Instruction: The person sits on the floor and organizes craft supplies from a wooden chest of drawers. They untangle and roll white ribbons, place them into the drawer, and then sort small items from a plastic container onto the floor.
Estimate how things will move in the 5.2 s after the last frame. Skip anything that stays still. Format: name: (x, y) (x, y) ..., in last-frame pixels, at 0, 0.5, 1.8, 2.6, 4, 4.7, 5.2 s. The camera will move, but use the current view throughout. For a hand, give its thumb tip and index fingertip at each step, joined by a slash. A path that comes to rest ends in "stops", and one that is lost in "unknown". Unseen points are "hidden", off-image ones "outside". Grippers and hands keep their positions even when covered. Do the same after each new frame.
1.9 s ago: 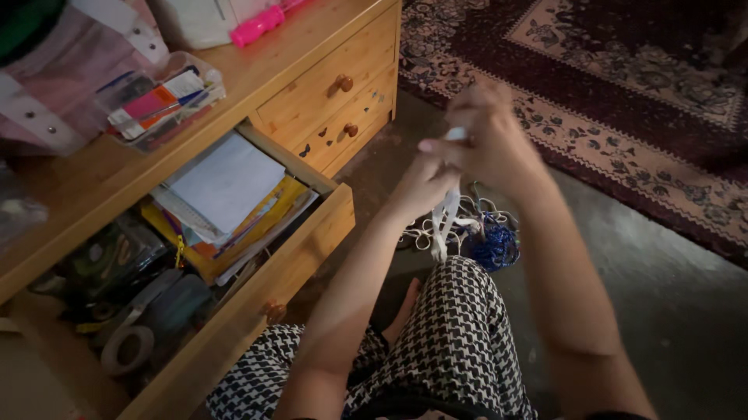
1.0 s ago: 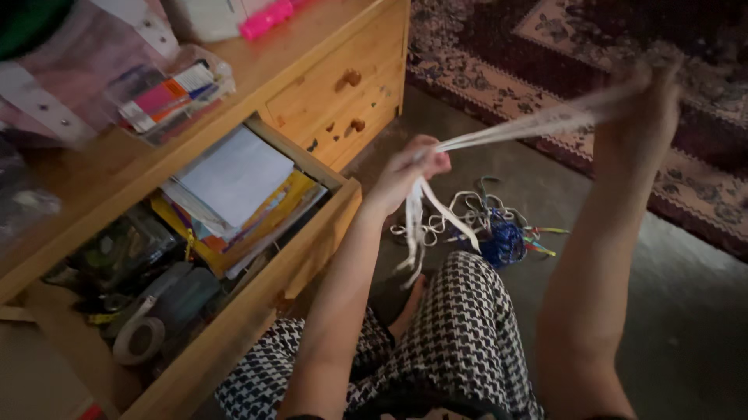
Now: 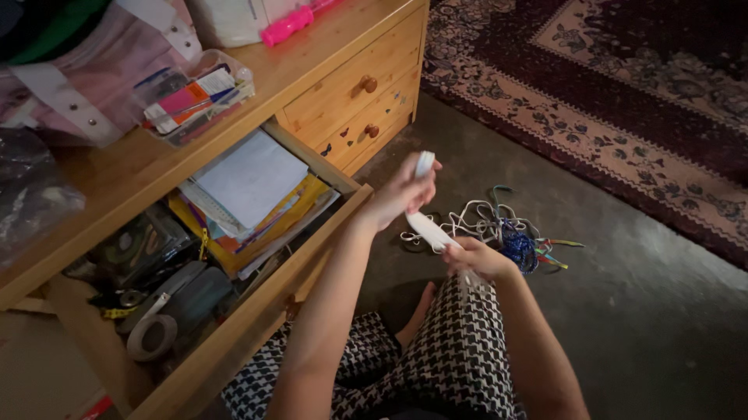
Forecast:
white ribbon: (424, 222) (448, 223) (409, 247) (426, 248) (408, 268) (403, 254) (399, 247)
left hand: (434, 174)/(441, 171) (457, 238)/(457, 203) (412, 229)/(414, 246) (411, 220)/(418, 246) (414, 283)/(413, 280) (395, 232)/(412, 231) (389, 225)/(397, 225)
right hand: (449, 248)/(444, 256) (454, 248)/(451, 243) (427, 226)/(424, 215) (401, 259)/(396, 255) (414, 283)/(401, 264) (416, 244)/(403, 253) (408, 263)/(396, 262)

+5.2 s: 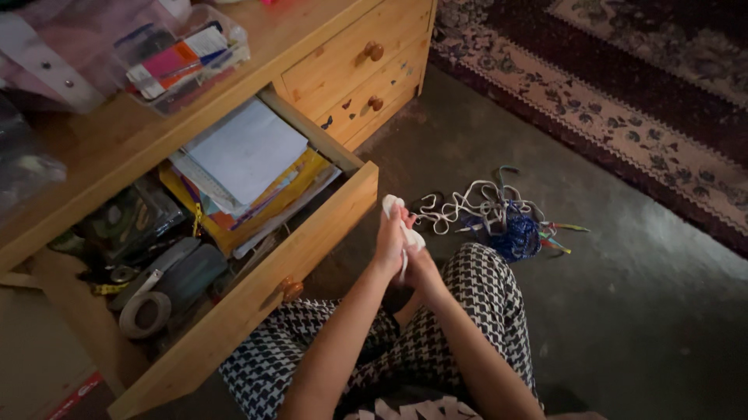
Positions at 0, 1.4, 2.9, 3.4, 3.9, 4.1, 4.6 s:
white ribbon: (404, 231) (452, 227) (423, 245) (417, 247) (417, 247) (448, 261) (476, 288)
left hand: (395, 208)/(403, 207) (467, 223)/(466, 213) (423, 246)/(421, 235) (425, 252)/(423, 241) (421, 246)/(411, 234) (439, 264)/(443, 260) (473, 288)/(471, 290)
right hand: (413, 248)/(401, 246) (410, 241)/(400, 238) (434, 242)/(435, 240) (442, 250)/(437, 250) (439, 251)/(439, 243) (459, 268)/(462, 264) (480, 298)/(479, 290)

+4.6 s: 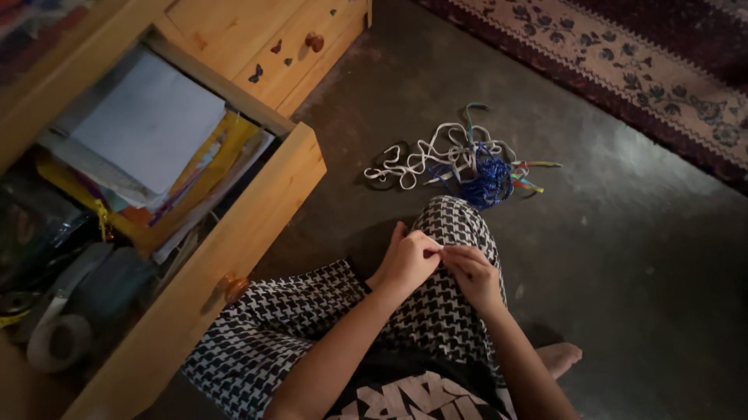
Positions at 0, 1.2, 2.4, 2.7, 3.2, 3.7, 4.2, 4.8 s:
white ribbon: (443, 251) (411, 202) (413, 241) (411, 246) (396, 247) (384, 261) (359, 265) (180, 240)
left hand: (439, 251)/(438, 252) (416, 214)/(411, 213) (386, 251)/(381, 244) (379, 242)/(374, 236) (369, 242)/(371, 237) (350, 235)/(347, 231) (336, 227)/(333, 227) (156, 387)/(100, 377)
right hand: (447, 261)/(446, 253) (417, 220)/(424, 213) (396, 245)/(400, 225) (393, 245)/(402, 227) (389, 258)/(401, 230) (372, 267)/(380, 251) (371, 250)/(368, 249) (202, 221)/(185, 222)

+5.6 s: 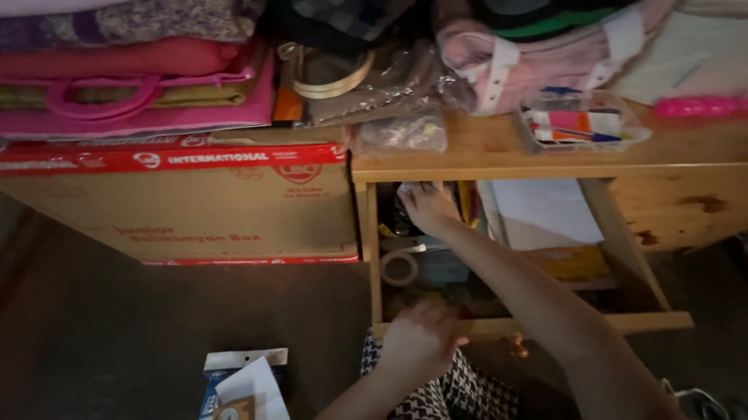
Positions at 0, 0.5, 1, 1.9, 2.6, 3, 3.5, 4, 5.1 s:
wooden drawer: (520, 309) (520, 309) (520, 309) (510, 293) (488, 220) stops
clear plastic container: (579, 123) (579, 123) (579, 123) (723, 259) (579, 355) (561, 368) (559, 358) stops
tangle of white and blue cords: (695, 402) (695, 402) (695, 402) (695, 402) (695, 402) outside outside stops
small clear box with blue star: hidden hidden hidden (624, 338) (624, 338) (624, 338) (614, 334) (547, 300) (514, 296)
red and black staple box: hidden hidden hidden (646, 365) (646, 365) (646, 365) (632, 349) (636, 335) hidden
pink and orange flat packet: (573, 124) (573, 124) (573, 124) (573, 124) (573, 124) (573, 124) (573, 124) (573, 124) (596, 310)
left hand: (463, 343)/(452, 328) (493, 344)/(492, 316) (581, 168)/(589, 157) (650, 294)/(648, 288) (542, 366)/(544, 367) (530, 376)/(531, 376) (550, 348)/(565, 327) (505, 313)/(516, 290) (533, 360)/(543, 341)
right hand: (403, 195)/(410, 178) (418, 216)/(422, 181) outside (548, 305)/(554, 312) (623, 378)/(611, 370) (633, 399)/(642, 382) (591, 386)/(585, 359) (592, 358)/(603, 340) (597, 338)/(597, 334)

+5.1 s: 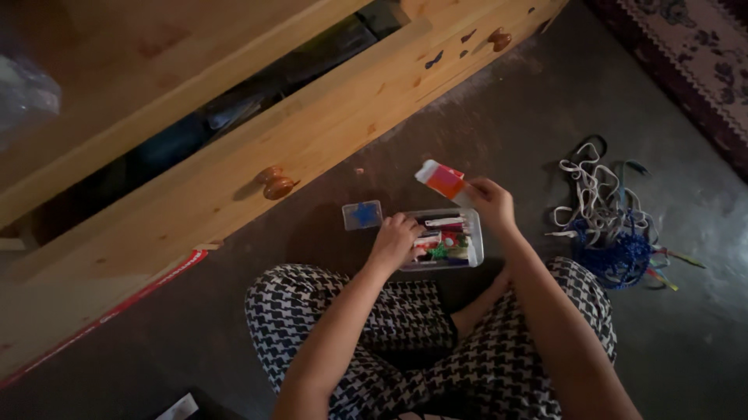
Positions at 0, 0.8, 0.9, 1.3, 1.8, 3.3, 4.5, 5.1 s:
small clear box with blue star: (362, 215) (362, 215) (362, 215) (362, 215) (362, 215) (437, 188) (467, 179) (467, 169)
pink and orange flat packet: (445, 182) (402, 183) stops
red and white staple box: hidden (431, 208) (429, 205) (455, 192) (455, 183) (465, 170) (478, 191) (474, 182)
left hand: (422, 254)/(422, 229) (419, 217)/(414, 202) (418, 216)/(413, 206) (406, 209)/(403, 194) (415, 245)/(409, 234) (427, 170)/(429, 169) (453, 174)/(451, 162) (475, 184)/(466, 167)
right hand: (469, 190)/(468, 184) (447, 203)/(448, 203) (439, 210)/(439, 206) (464, 192)/(472, 181) (462, 181)/(462, 173) (450, 212)/(445, 172) (485, 205)/(488, 179) (475, 195)/(481, 170)

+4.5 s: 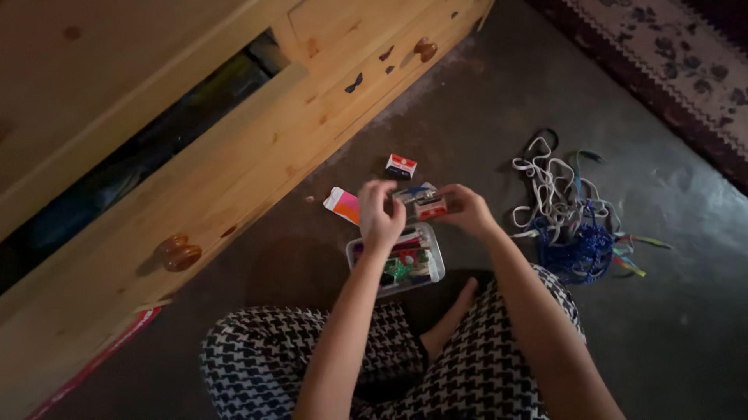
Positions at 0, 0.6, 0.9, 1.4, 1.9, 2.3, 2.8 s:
small clear box with blue star: (416, 199) (414, 190) (417, 185) (422, 177) (422, 169) (422, 160) (417, 158)
red and white staple box: (431, 209) (423, 202) (425, 192) (426, 189) (428, 182) (424, 167) (418, 168)
left hand: (396, 200)/(392, 189) (421, 206)/(409, 190) (422, 201)/(413, 187) (420, 176)/(416, 176) (415, 182)/(419, 176) (410, 168)/(410, 162) (409, 171)/(409, 161)
right hand: (440, 222)/(439, 195) (427, 214)/(430, 187) (431, 201)/(432, 184) (430, 188)/(433, 180) (435, 174)/(435, 166) (416, 176)/(437, 153) (416, 178)/(421, 163)

